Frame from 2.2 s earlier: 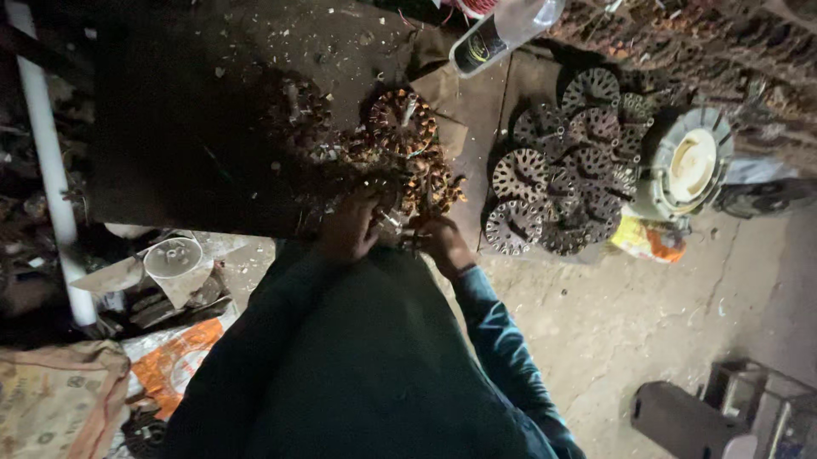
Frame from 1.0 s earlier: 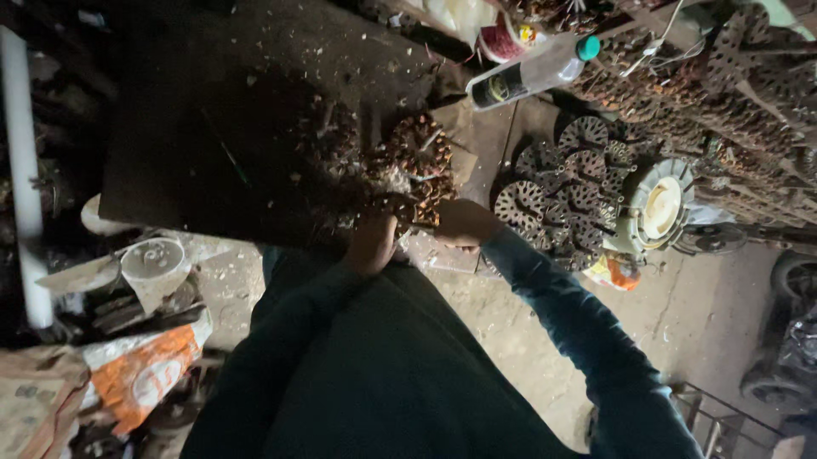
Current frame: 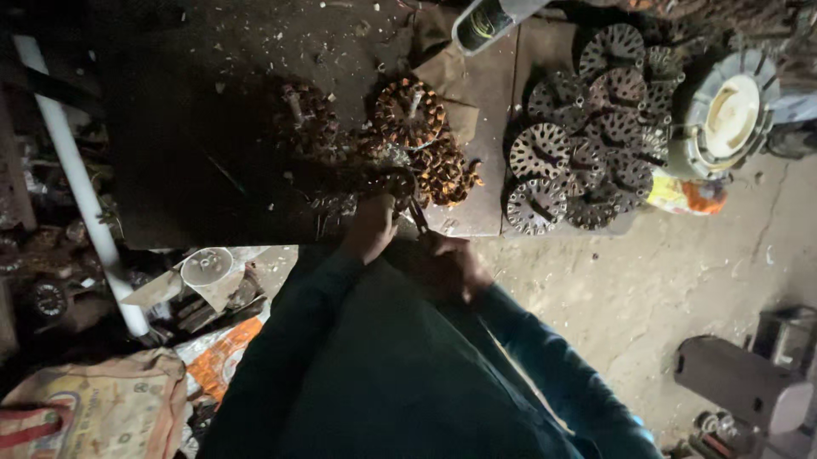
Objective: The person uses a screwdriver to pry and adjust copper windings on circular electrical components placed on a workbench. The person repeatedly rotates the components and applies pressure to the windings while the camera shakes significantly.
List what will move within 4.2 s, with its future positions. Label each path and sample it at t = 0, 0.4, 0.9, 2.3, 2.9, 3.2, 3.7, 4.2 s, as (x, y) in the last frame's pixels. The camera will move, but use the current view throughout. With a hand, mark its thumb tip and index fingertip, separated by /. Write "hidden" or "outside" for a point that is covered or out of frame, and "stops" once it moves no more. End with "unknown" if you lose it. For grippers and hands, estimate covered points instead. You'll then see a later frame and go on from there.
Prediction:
round slotted metal stator core: (388, 191) (392, 196) (386, 207) (384, 215) (402, 216) (397, 218) (416, 219) (393, 208)
green-handled pliers: (423, 227) (428, 225) (406, 235) (400, 227) (430, 241) (438, 252) (484, 260) (450, 220)
left hand: (398, 223)/(392, 200) (399, 215)/(393, 208) (399, 228)/(400, 202) (388, 240)/(391, 213) (410, 237)/(410, 212) (398, 245)/(401, 203) (412, 222)/(419, 205) (400, 243)/(397, 205)
right hand: (427, 271)/(425, 254) (440, 254)/(438, 243) (432, 251)/(402, 258) (402, 230)/(408, 238) (435, 252)/(432, 264) (439, 272)/(444, 281) (484, 266)/(490, 247) (458, 218)/(445, 221)

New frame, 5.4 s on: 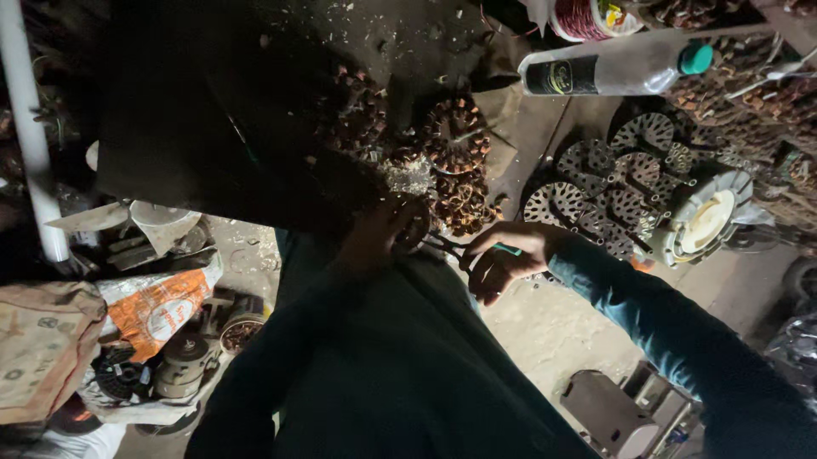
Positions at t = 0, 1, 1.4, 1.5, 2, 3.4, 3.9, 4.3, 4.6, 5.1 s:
green-handled pliers: (462, 252) (459, 253) (461, 252) (461, 253) (458, 255) (450, 259) (439, 256) (435, 256) (434, 276) (439, 269)
right hand: (473, 248)/(463, 269) (472, 246)/(477, 261) (470, 244)/(468, 264) (471, 244)/(469, 263) (468, 247)/(468, 274) (463, 251)/(454, 262) (453, 253)/(441, 260) (441, 261)/(436, 263) (443, 285)/(432, 285) (452, 275)/(439, 282)

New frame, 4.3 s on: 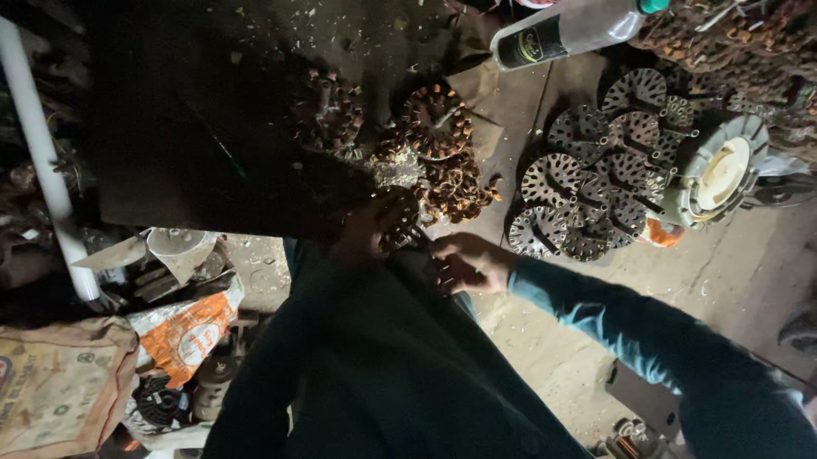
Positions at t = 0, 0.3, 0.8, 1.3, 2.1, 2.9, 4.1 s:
round slotted metal stator core: (392, 217) (392, 230) (398, 223) (408, 217) (411, 224) (384, 207) (383, 222)
green-handled pliers: (433, 250) (436, 271) (441, 264) (442, 259) (436, 256) (437, 233) (440, 253)
left hand: (404, 234)/(406, 201) (401, 227)/(404, 207) (406, 235)/(411, 202) (390, 255)/(418, 207) (398, 247)/(422, 212) (380, 243)/(402, 204) (387, 251)/(390, 228)
right hand: (439, 254)/(435, 258) (446, 279)/(436, 281) (454, 268)/(443, 277) (444, 275)/(444, 279) (425, 267)/(431, 277) (444, 269)/(442, 264) (465, 273)/(451, 257)

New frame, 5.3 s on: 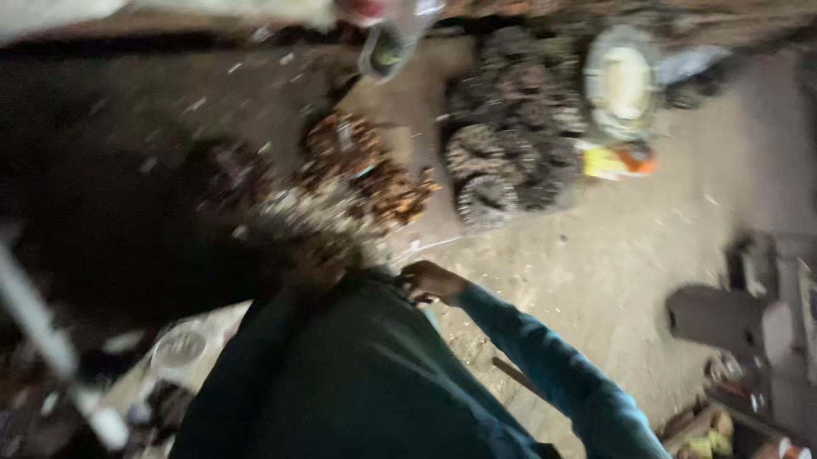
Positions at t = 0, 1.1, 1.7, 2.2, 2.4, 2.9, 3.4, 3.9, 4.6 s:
round slotted metal stator core: (334, 252) (312, 244) (315, 234) (312, 238) (313, 234) (320, 232) (301, 248) stops
green-handled pliers: (398, 282) (348, 267) (343, 262) (357, 266) (342, 269) (364, 267) (359, 251) (350, 246) (344, 264)
left hand: (328, 269)/(317, 251) (315, 264)/(307, 245) (311, 268)/(316, 230) (310, 255)/(316, 235) (307, 253)/(313, 231) (306, 261)/(315, 239) (324, 260)/(301, 238) (324, 259)/(302, 243) (326, 267)/(302, 239)
right hand: (399, 287)/(395, 290) (363, 295)/(355, 286) (352, 270)/(332, 271) (355, 289)/(362, 284) (356, 297)/(356, 274) (359, 286)/(365, 273) (385, 266)/(372, 265) (369, 246)/(374, 253) (360, 282)/(368, 282)

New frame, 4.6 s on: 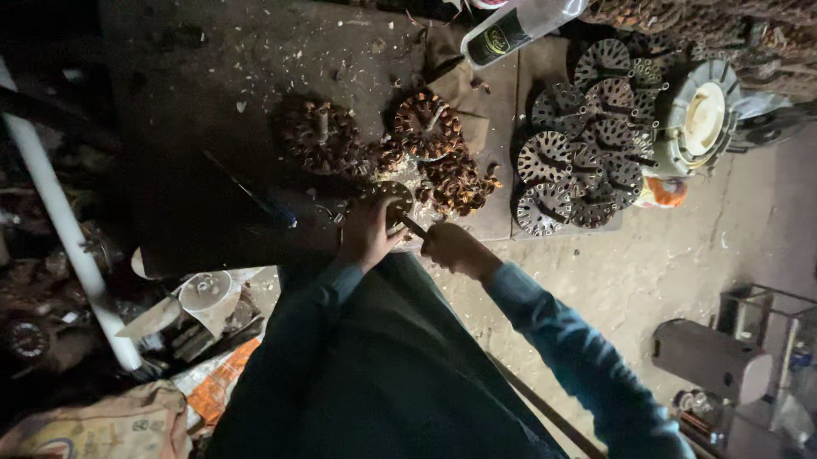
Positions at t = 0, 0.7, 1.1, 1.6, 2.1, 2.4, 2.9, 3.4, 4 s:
round slotted metal stator core: (388, 205) (400, 203) (398, 192) (412, 197) (413, 201) (405, 198) (350, 202) (354, 200) (354, 196)
green-handled pliers: (417, 231) (419, 236) (428, 236) (435, 246) (522, 215) (473, 230) (448, 229) (395, 249) hidden
left hand: (406, 230)/(393, 198) (408, 226)/(404, 196) (410, 219)/(404, 193) (422, 215)/(422, 187) (411, 228)/(418, 199) (400, 214)/(396, 199) (335, 211)/(316, 198) (348, 215)/(339, 192) (335, 220)/(319, 194)
right hand: (430, 252)/(436, 253) (421, 272)/(414, 261) (435, 273)/(433, 267) (443, 290)/(441, 280) (504, 251)/(501, 233) (492, 224)/(477, 215) (458, 256)/(441, 243) (405, 276)/(395, 265) (385, 238)/(384, 236)

